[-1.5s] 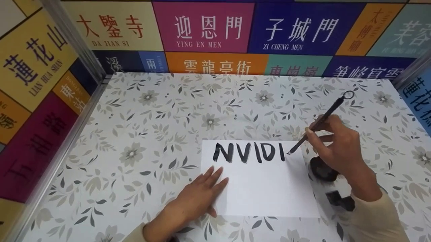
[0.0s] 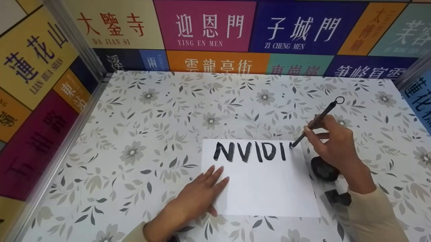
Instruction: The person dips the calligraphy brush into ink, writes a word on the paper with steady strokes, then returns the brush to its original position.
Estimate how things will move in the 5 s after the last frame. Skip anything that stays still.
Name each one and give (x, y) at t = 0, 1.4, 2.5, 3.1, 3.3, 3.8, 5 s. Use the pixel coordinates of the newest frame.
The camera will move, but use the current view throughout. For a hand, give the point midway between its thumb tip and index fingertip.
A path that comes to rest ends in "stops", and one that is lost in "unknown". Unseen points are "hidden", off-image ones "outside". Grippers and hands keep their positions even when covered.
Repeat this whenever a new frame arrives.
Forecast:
black calligraphy brush: (314, 124) (325, 122) (320, 122) (320, 125) (321, 126) (330, 121) (324, 120)
right hand: (313, 123) (323, 121) (319, 120) (320, 124) (319, 126) (327, 121) (323, 119)

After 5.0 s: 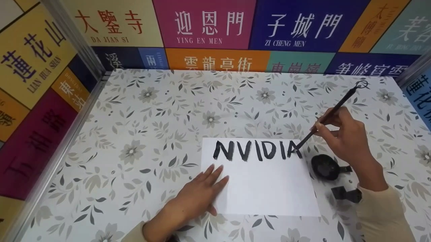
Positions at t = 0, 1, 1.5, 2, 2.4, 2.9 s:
black calligraphy brush: (325, 119) (328, 119) (326, 119) (336, 113) (366, 110) (354, 140)
right hand: (324, 118) (327, 118) (325, 118) (338, 112) (365, 106) (355, 124)

